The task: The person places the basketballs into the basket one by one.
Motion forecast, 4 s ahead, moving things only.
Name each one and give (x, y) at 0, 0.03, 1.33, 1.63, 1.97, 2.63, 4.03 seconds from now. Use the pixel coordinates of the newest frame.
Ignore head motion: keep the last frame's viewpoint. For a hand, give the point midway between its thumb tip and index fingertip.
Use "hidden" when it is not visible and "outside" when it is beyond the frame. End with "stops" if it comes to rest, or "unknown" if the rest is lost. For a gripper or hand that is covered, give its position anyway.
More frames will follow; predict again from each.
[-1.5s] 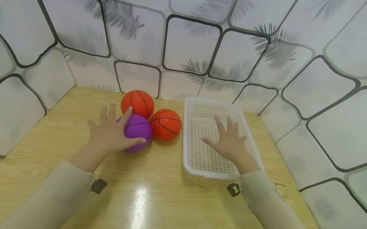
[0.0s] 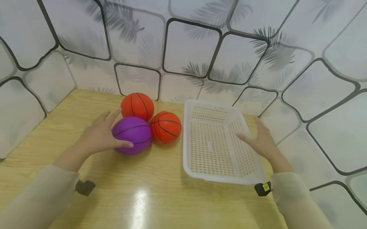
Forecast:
purple basketball: (132, 135) (132, 135) (133, 135) (131, 135) (130, 135) (134, 125) (188, 101)
left hand: (127, 126) (127, 126) (129, 132) (129, 132) (127, 132) (130, 120) (185, 95)
right hand: (246, 124) (247, 124) (252, 137) stops

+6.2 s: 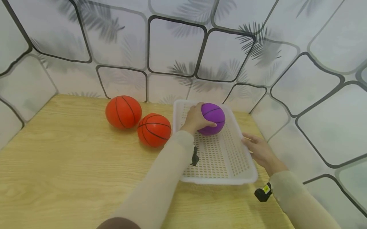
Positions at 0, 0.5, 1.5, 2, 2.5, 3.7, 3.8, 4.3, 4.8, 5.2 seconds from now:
larger orange basketball: (123, 112) (123, 112) (123, 112) (123, 112) (123, 112) (123, 112) (123, 113) (122, 112) (120, 112) (116, 106)
left hand: (210, 113) (210, 118) (203, 109) (191, 106) (167, 97) (125, 106) (124, 107) (121, 110) (118, 109) (115, 103)

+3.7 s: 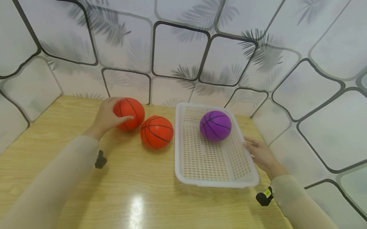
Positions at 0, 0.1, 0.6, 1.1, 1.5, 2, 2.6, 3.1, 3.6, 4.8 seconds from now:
larger orange basketball: (128, 114) (128, 114) (127, 113) (125, 113) (122, 108) (130, 99) (156, 99) (182, 111) (203, 127) (225, 157)
left hand: (129, 107) (128, 108) (125, 111) (122, 110) (119, 105) (127, 96) (152, 97) (177, 108) (198, 121) (222, 151)

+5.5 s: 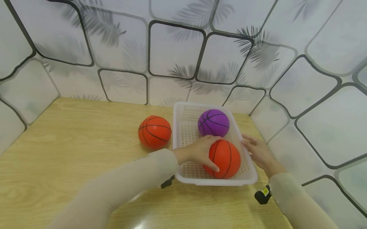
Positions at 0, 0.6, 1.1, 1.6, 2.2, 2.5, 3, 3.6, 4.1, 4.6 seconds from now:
larger orange basketball: (222, 159) (223, 160) (212, 160) stops
smaller orange basketball: (155, 132) (155, 132) (155, 132) (155, 132) (155, 132) (155, 132) (153, 132) (152, 130) (150, 129) (151, 116)
left hand: (221, 154) (220, 153) (212, 143) (196, 129) (166, 120) (156, 121) (152, 129) (151, 128) (149, 125) (149, 112)

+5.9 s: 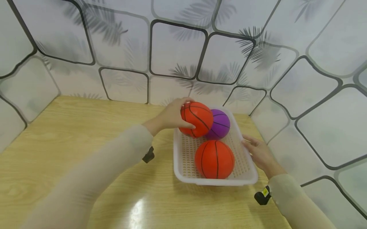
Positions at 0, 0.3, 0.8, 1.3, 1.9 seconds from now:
smaller orange basketball: (196, 120) (196, 125) (198, 128) (197, 130) (195, 131)
left hand: (195, 114) (196, 120) (197, 123) (193, 126) (190, 129)

